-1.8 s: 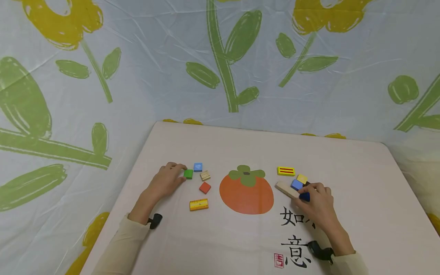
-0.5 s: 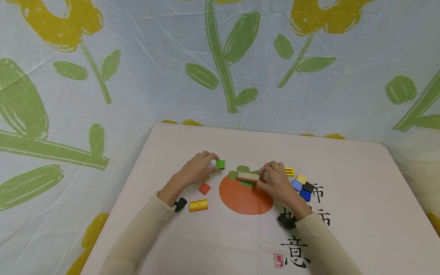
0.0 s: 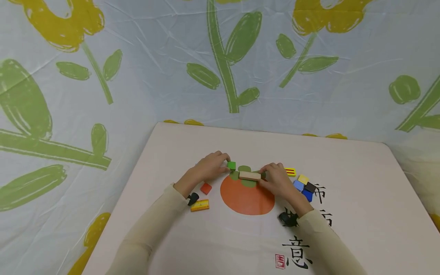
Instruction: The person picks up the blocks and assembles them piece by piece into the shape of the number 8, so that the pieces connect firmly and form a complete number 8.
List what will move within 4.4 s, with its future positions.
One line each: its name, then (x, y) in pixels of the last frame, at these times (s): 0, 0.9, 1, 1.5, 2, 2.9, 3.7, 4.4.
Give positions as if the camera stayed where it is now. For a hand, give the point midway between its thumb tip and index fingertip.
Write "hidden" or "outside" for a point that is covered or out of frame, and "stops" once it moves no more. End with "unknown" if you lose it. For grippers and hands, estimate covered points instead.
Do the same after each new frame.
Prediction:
left hand: (231, 167) (235, 168) (236, 168) (236, 169) (236, 169) (235, 165) (198, 162) (195, 168)

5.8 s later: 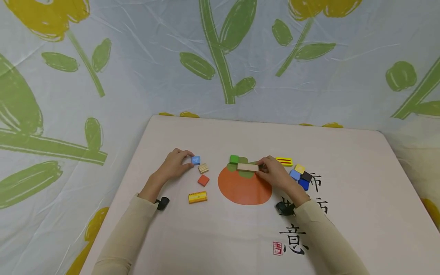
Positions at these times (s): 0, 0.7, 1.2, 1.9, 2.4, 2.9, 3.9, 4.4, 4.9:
light blue cube with white mark: (196, 160) (195, 158) (208, 158) (227, 167) (232, 172) stops
left hand: (194, 161) (193, 159) (206, 160) (225, 168) (231, 173) stops

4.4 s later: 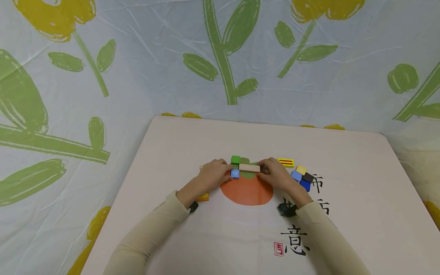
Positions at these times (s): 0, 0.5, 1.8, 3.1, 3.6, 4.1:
black cube block: (309, 177) (309, 177) (309, 177) (309, 176) (304, 172) (282, 164)
right hand: (259, 171) (267, 169) (315, 172) (315, 178) (311, 174) (287, 166)

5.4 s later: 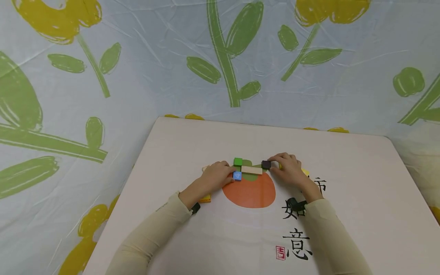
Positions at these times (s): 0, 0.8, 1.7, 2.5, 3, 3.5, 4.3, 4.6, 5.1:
dark blue cube block: (307, 190) (307, 190) (307, 190) (307, 190) (307, 190) (306, 189) (306, 189) (301, 187) (280, 183)
right hand: (272, 165) (271, 166) (273, 162) (309, 169) (313, 183) (311, 191) (311, 192) (306, 190) (285, 186)

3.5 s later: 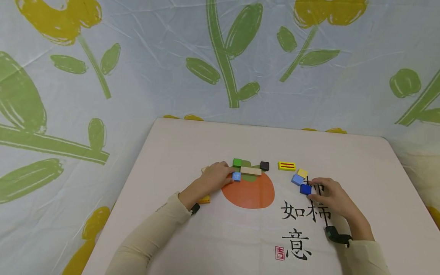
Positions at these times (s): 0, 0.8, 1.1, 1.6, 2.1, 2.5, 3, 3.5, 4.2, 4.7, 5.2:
dark blue cube block: (305, 189) (306, 189) (301, 187) (280, 184) (267, 181) stops
left hand: (236, 176) (236, 177) (236, 177) (236, 177) (236, 177) (236, 177) (237, 177) (236, 176) (235, 177) (228, 172) (209, 177)
right hand: (310, 190) (310, 192) (306, 190) (284, 187) (271, 184) stops

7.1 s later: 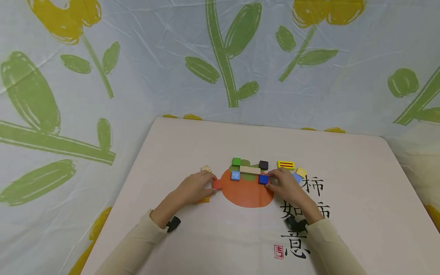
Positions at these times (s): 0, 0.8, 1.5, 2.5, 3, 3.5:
red cube block: (217, 184) (231, 186) stops
left hand: (217, 188) (230, 191) (233, 189) stops
right hand: (268, 183) (268, 182) (268, 182) (268, 183) (282, 177) (302, 174)

